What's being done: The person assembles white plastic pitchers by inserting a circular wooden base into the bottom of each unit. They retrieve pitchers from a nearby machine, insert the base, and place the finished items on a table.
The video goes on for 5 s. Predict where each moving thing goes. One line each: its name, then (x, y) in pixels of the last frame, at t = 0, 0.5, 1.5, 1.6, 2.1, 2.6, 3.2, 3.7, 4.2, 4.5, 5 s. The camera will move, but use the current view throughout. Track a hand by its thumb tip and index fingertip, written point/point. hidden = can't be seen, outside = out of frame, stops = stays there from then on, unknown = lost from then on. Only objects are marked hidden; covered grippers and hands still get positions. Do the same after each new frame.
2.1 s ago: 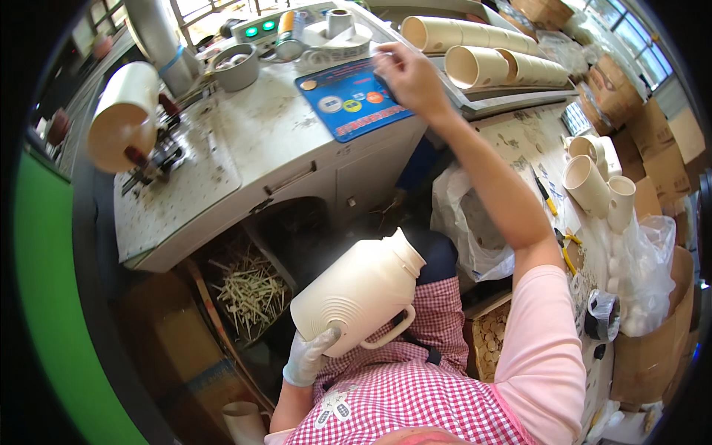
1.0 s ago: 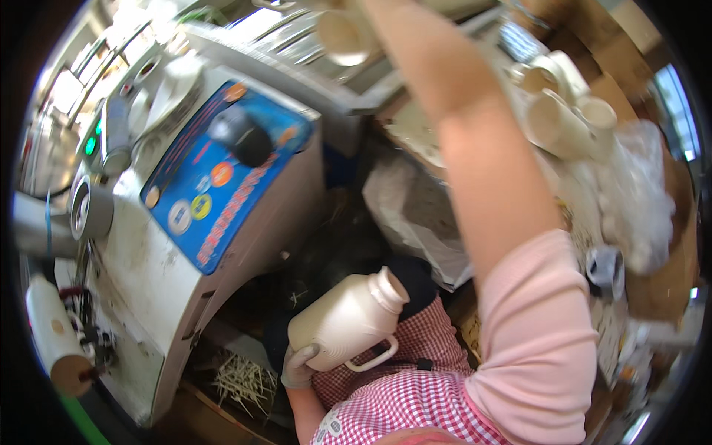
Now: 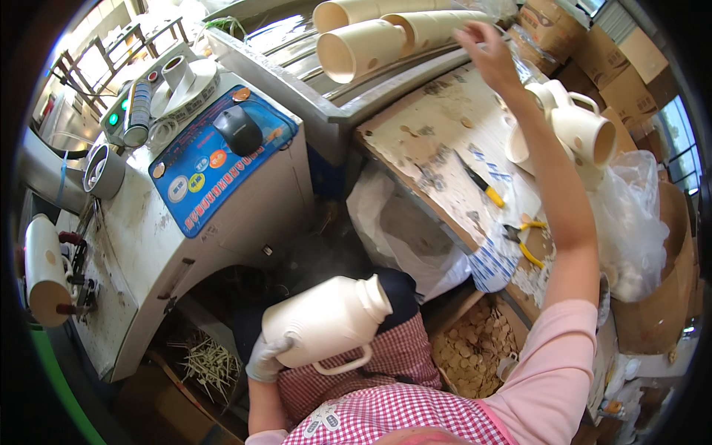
cream pitcher with ringed recess: (325, 323) (306, 295) (309, 313) (311, 314) (317, 314) (308, 294) (305, 295) (292, 314) (302, 311) (313, 309) (302, 323)
cream plastic pitcher: (347, 14) (353, 23) (640, 171) (633, 192) hidden hidden hidden (574, 208) stops
cream plastic pitcher: (400, 6) (400, 6) (400, 6) (400, 6) (400, 6) (382, 10) (406, 4) (591, 94) (621, 195) stops
left hand: (289, 342)/(295, 313) (277, 318)/(288, 303) (280, 331)/(282, 308) (282, 331)/(285, 307) (292, 332)/(297, 310) (274, 308)/(281, 300) (271, 314)/(280, 303) (265, 337)/(266, 315) (281, 330)/(286, 305) (299, 327)/(303, 299) (290, 338)/(294, 310)
right hand: (466, 35)/(470, 26) (368, 5)/(379, 4) (625, 192)/(620, 187) (619, 207)/(611, 206) (503, 60)/(492, 75) (381, 3)/(394, 8) outside (586, 113)/(589, 96) (602, 208)/(600, 211) (481, 146)/(468, 148) (50, 261)/(57, 245)

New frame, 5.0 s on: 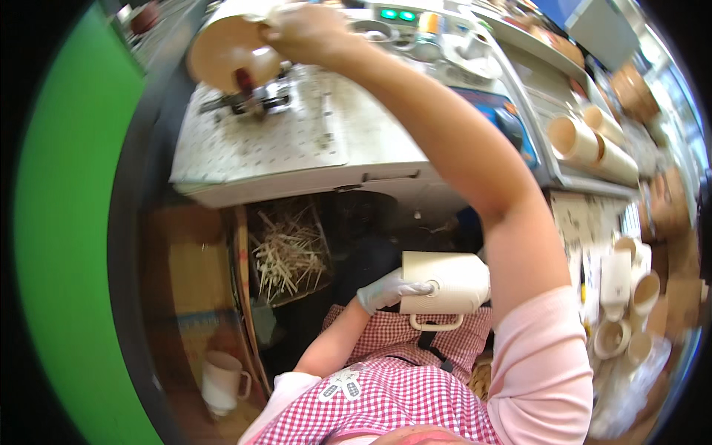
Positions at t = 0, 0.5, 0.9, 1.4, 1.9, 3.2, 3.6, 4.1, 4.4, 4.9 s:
cream pitcher with ringed recess: (445, 285) (444, 285) (454, 275) (455, 271) (455, 278) (436, 297) (433, 295) (438, 301) stops
cream plastic pitcher: (239, 44) (546, 56) (555, 86) (533, 95) hidden hidden hidden hidden hidden hidden
left hand: (430, 289)/(440, 272) (426, 294)/(432, 279) (441, 284)/(441, 278) (442, 281)/(442, 277) (441, 288)/(439, 282) (423, 322)/(416, 306) (418, 322)/(415, 308) (410, 323)/(419, 313) (407, 316)/(416, 305) (407, 313)/(416, 303)
right hand: (265, 31)/(282, 32) (556, 61)/(549, 65) (572, 92)/(575, 94) (549, 77)/(551, 79) (559, 75)/(561, 80) (501, 279)/(501, 281) (506, 281)/(508, 279) (481, 373)/(487, 368) (474, 371)/(481, 368) (498, 353)/(497, 342)

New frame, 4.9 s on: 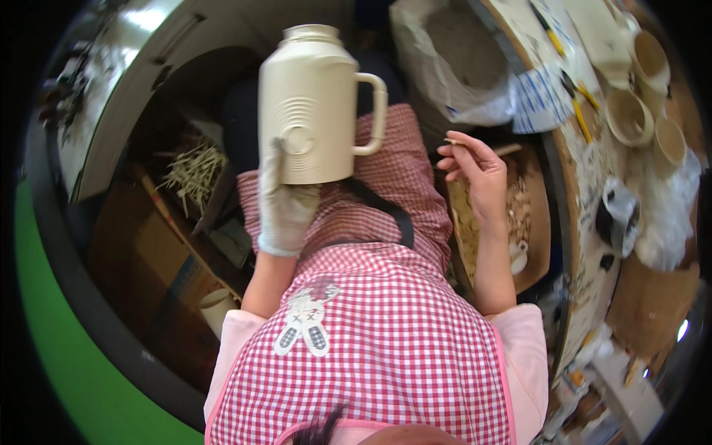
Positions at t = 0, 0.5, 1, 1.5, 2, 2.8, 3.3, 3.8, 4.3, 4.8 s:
cream pitcher with ringed recess: (308, 108) (300, 110) (308, 111) (303, 115) (316, 101) (300, 99) (301, 102) (297, 107) (318, 108) (296, 119)
round wooden disc: (453, 141) (319, 139) (325, 152) (308, 151) (308, 131) (295, 122) (295, 125) (291, 131) (275, 142) (302, 117)
yellow and black utility knife: (547, 29) (547, 29) (547, 29) (547, 29) (547, 29) (501, 72) (329, 133) (372, 110) (415, 89) (326, 128)
left hand: (267, 146)/(286, 129) (289, 151)/(308, 132) (318, 160)/(307, 138) (300, 158)/(294, 139) (314, 138)/(301, 111) (282, 134)/(290, 118) (297, 148)/(296, 126) (292, 138)/(287, 114) (270, 140)/(275, 119) (294, 138)/(302, 123)
right hand: (459, 150)/(450, 134) (326, 138)/(327, 129) (331, 141)/(336, 155) (318, 146)/(351, 133) (315, 136)/(350, 107) (483, 11)/(470, 18) (342, 147)/(324, 117) (359, 120)/(351, 82) (392, 42)/(387, 38) (332, 144)/(309, 109)

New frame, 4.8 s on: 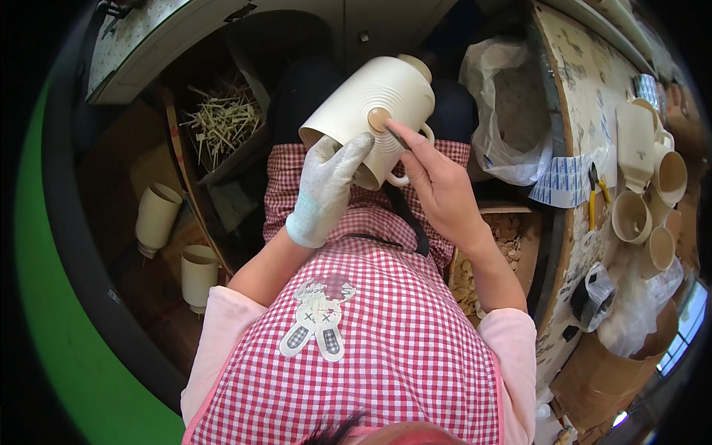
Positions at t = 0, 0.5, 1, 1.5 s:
cream pitcher with ringed recess: (369, 118) (370, 118) (377, 84) (404, 103)
round wooden disc: (379, 119) (384, 117) (387, 97) (355, 124)
yellow and black utility knife: (400, 140) (436, 141) (469, 143) (498, 146)
left hand: (365, 136)/(369, 123) (373, 131)/(378, 124) (375, 107)/(380, 98) (355, 114)/(356, 106)
right hand: (400, 157)/(394, 117) (403, 156)/(390, 119) (409, 134)/(413, 94) (500, 104)/(504, 79)

